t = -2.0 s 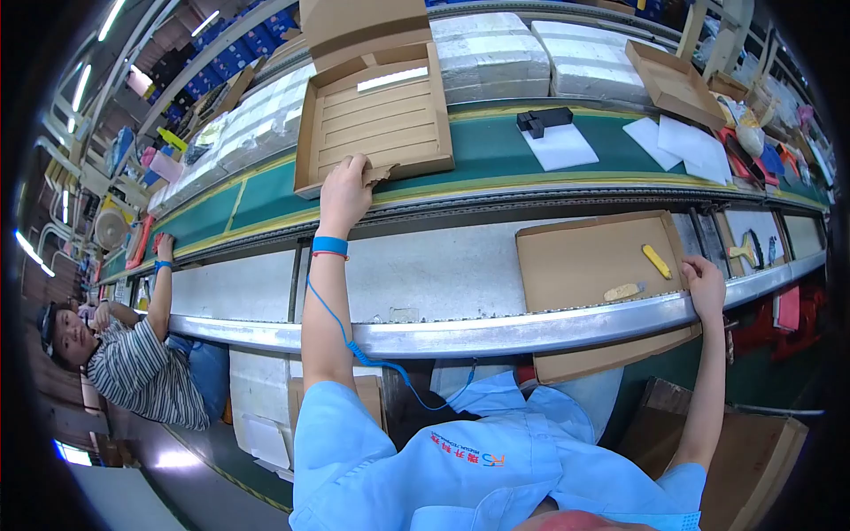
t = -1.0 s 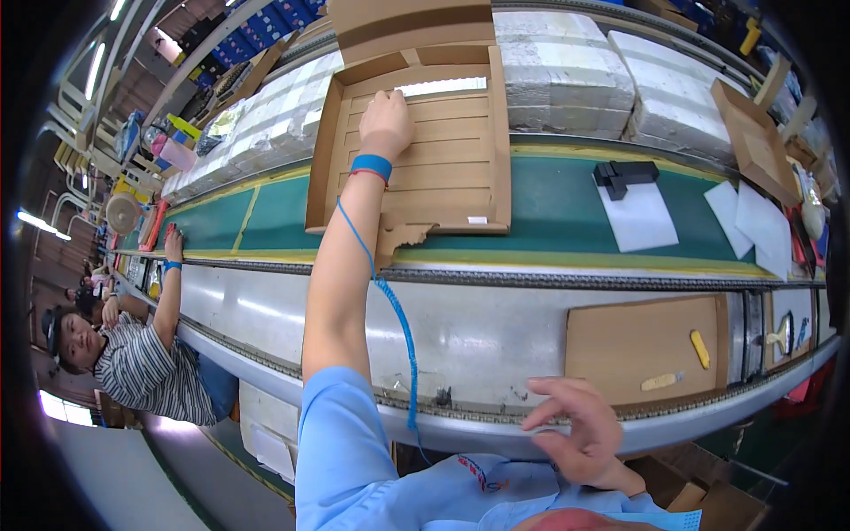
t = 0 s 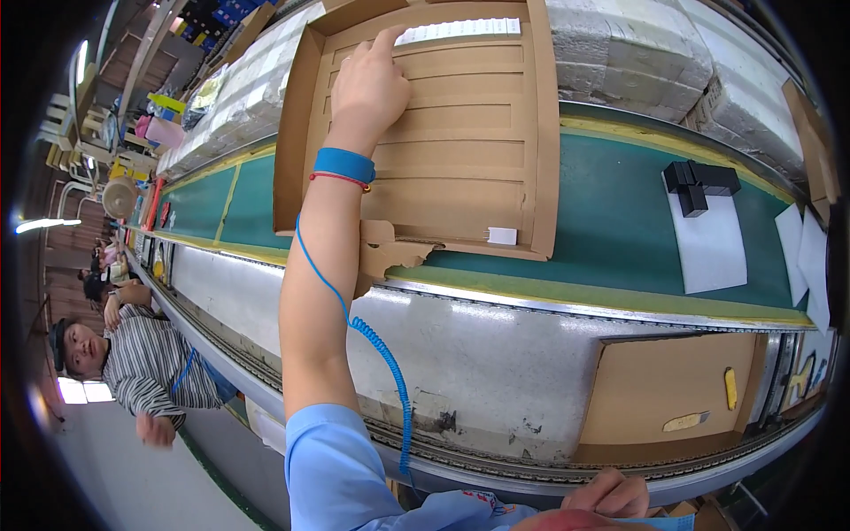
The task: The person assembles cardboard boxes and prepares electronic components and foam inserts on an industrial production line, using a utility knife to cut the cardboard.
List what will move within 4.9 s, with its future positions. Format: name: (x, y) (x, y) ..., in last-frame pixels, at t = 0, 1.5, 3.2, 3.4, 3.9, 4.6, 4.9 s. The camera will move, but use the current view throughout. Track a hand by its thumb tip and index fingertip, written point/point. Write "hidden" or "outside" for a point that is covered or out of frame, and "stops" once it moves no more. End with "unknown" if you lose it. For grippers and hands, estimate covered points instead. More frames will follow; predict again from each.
left hand: (392, 68)/(401, 37) (429, 65)/(461, 30) (433, 62)/(493, 35) (439, 58)/(509, 31) (435, 57)/(507, 31) stops
right hand: outside/(596, 512) outside/(591, 512) outside/(572, 521) (589, 530)/(573, 516) (589, 528)/(571, 514) outside/(570, 512) outside/(568, 511)

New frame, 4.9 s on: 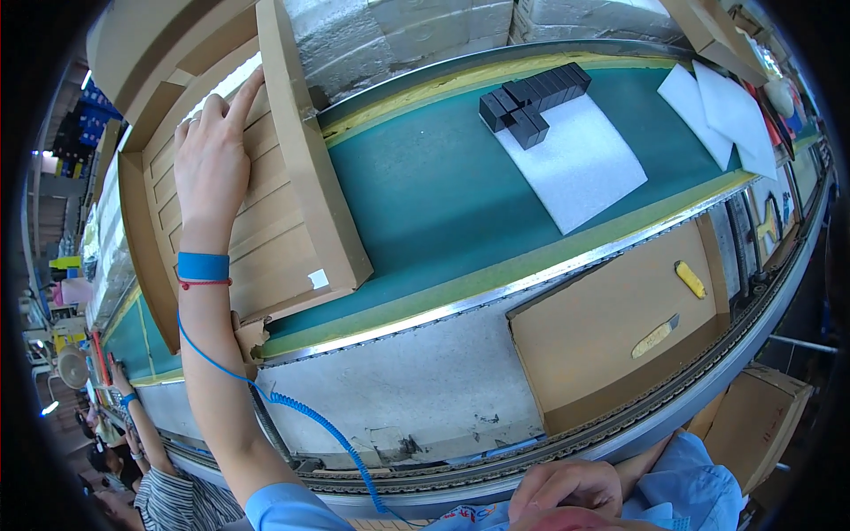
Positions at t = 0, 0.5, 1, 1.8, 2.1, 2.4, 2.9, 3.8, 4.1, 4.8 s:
right hand: outside/(526, 515) outside/(526, 519) (556, 530)/(520, 515) (556, 528)/(513, 509) (556, 528)/(516, 511) outside/(513, 512) (550, 525)/(513, 515) (551, 526)/(509, 515) (563, 526)/(522, 513) (544, 524)/(546, 503)

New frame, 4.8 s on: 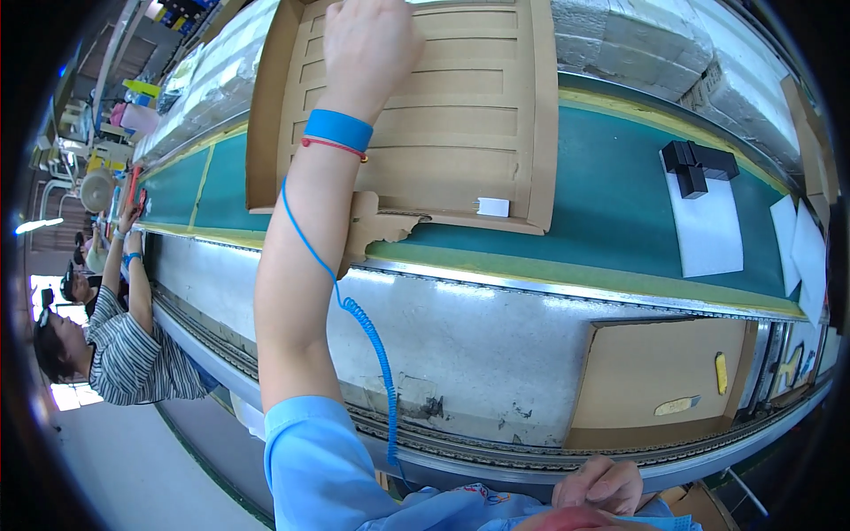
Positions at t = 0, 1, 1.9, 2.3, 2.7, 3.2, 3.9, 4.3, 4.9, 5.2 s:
brown cardboard box with open lid: (412, 106) (412, 106) (395, 53) (468, 75) (540, 107) (549, 124) (387, 134) (342, 159) (351, 164) (361, 130)
left hand: (396, 12)/outside (452, 137)/(467, 119) outside/(379, 1) outside/(461, 0) (590, 53)/(546, 44) (647, 121)/(573, 53) (461, 129)/(408, 93) (429, 141)/(384, 109) (427, 151)/(378, 115) (374, 127)/(363, 83)
right hand: (581, 516)/(590, 496) (596, 481)/(589, 444) outside outside outside outside (575, 528)/(565, 522) (588, 504)/(576, 494) (576, 497)/(566, 485) (550, 493)/(537, 482)

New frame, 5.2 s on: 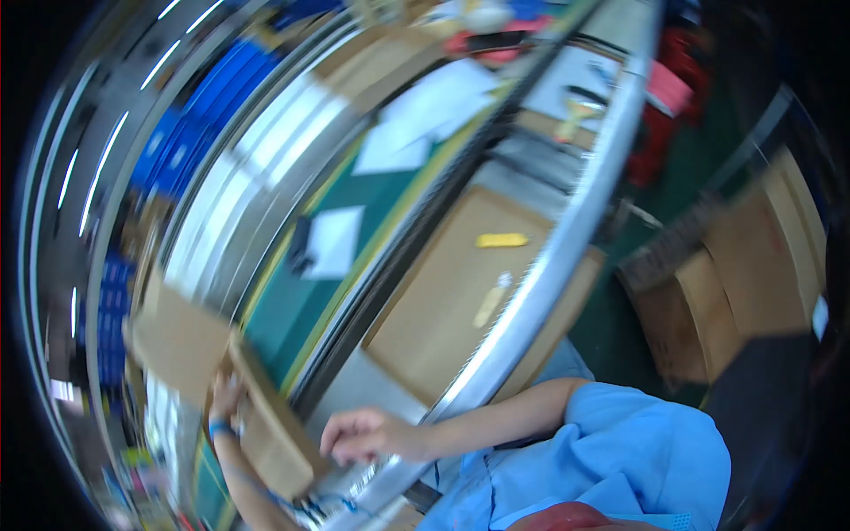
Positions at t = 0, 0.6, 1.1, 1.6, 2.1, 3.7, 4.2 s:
brown cardboard box with open lid: (232, 392) (192, 350) (198, 340) (239, 412) stops
bunch of small white components: hidden hidden hidden hidden (200, 392) (268, 339) (268, 339)
bunch of small white components: (196, 329) (196, 329) (196, 329) (196, 329) (196, 329) (245, 409) (237, 405)
left hand: (242, 384)/(222, 369) (233, 383)/(221, 378) (232, 383)/(216, 379) (237, 378)/(227, 371) (197, 374)/(199, 380) (255, 407)/(239, 406) (240, 399)/(234, 402)
right hand: (336, 454)/(328, 454) (323, 458)/(310, 457) (326, 454)/(313, 451) (332, 452)/(324, 450) (346, 449)/(338, 449) unknown

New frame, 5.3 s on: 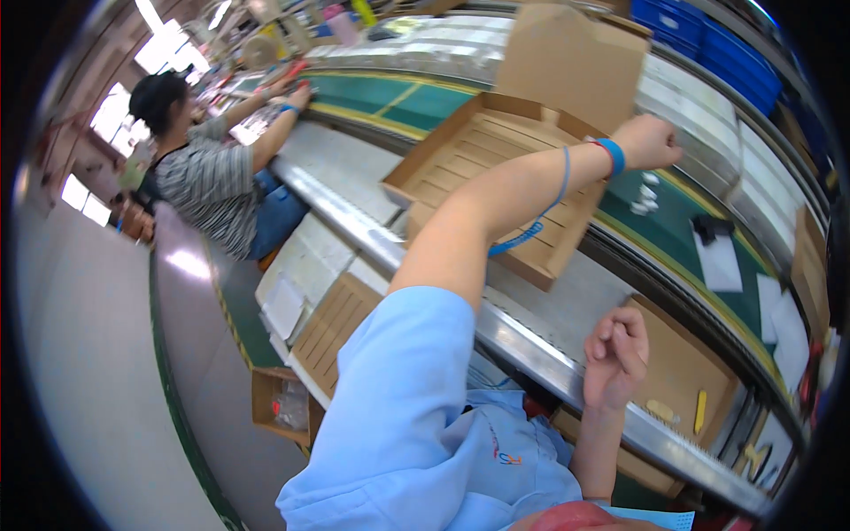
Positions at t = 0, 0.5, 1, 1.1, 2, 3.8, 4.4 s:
brown cardboard box with open lid: (525, 153) (525, 153) (525, 153) (525, 153) (495, 164) (285, 384) (311, 359)
small white component: hidden hidden (592, 131) (610, 118) hidden hidden hidden
left hand: (677, 152)/(665, 147) (633, 115)/(621, 114) (594, 136)/(578, 126) (608, 124)/(593, 118) (480, 260)/(483, 256) (350, 373)/(338, 362) (357, 260)/(335, 260)
right hand: (621, 327)/(616, 317) (619, 329)/(612, 316) (614, 325)/(609, 314) (609, 325)/(602, 312) (629, 311)/(626, 297) unknown

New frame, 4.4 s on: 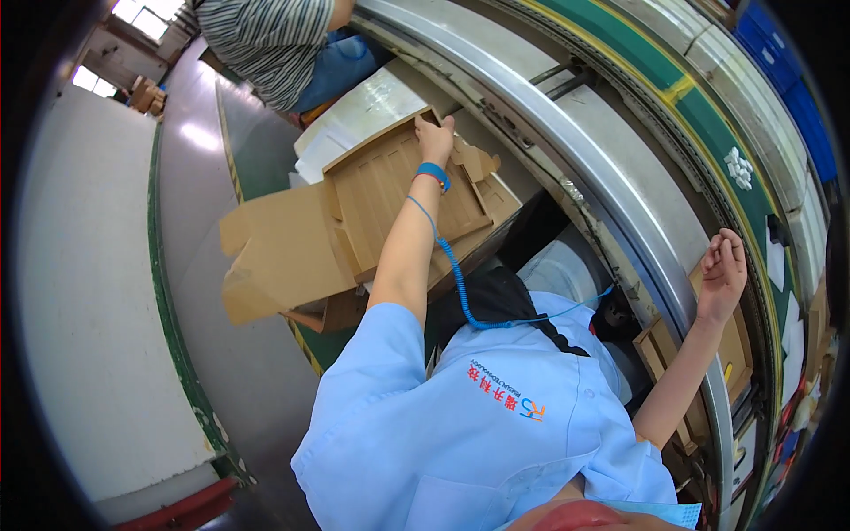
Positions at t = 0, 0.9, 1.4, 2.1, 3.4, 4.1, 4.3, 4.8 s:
brown cardboard box with open lid: (365, 219) (378, 200) stops
white unfolded paper carton: (323, 151) hidden hidden hidden (331, 157) (329, 148) (302, 105) (359, 143)
left hand: (451, 121)/(419, 116) (542, 146)/(530, 105) (624, 170)/(630, 136) (622, 191)/(646, 177) (316, 150)/(308, 141) (307, 135)/(307, 128) (279, 102)/(279, 96) (349, 89)/(350, 76)
right hand: (727, 243)/(722, 227) (675, 221)/(677, 212) (709, 302)/(718, 297) (701, 264)/(703, 252) (715, 289)/(715, 286) (706, 292)/(707, 290) (699, 288)/(699, 287) (713, 269)/(715, 260)

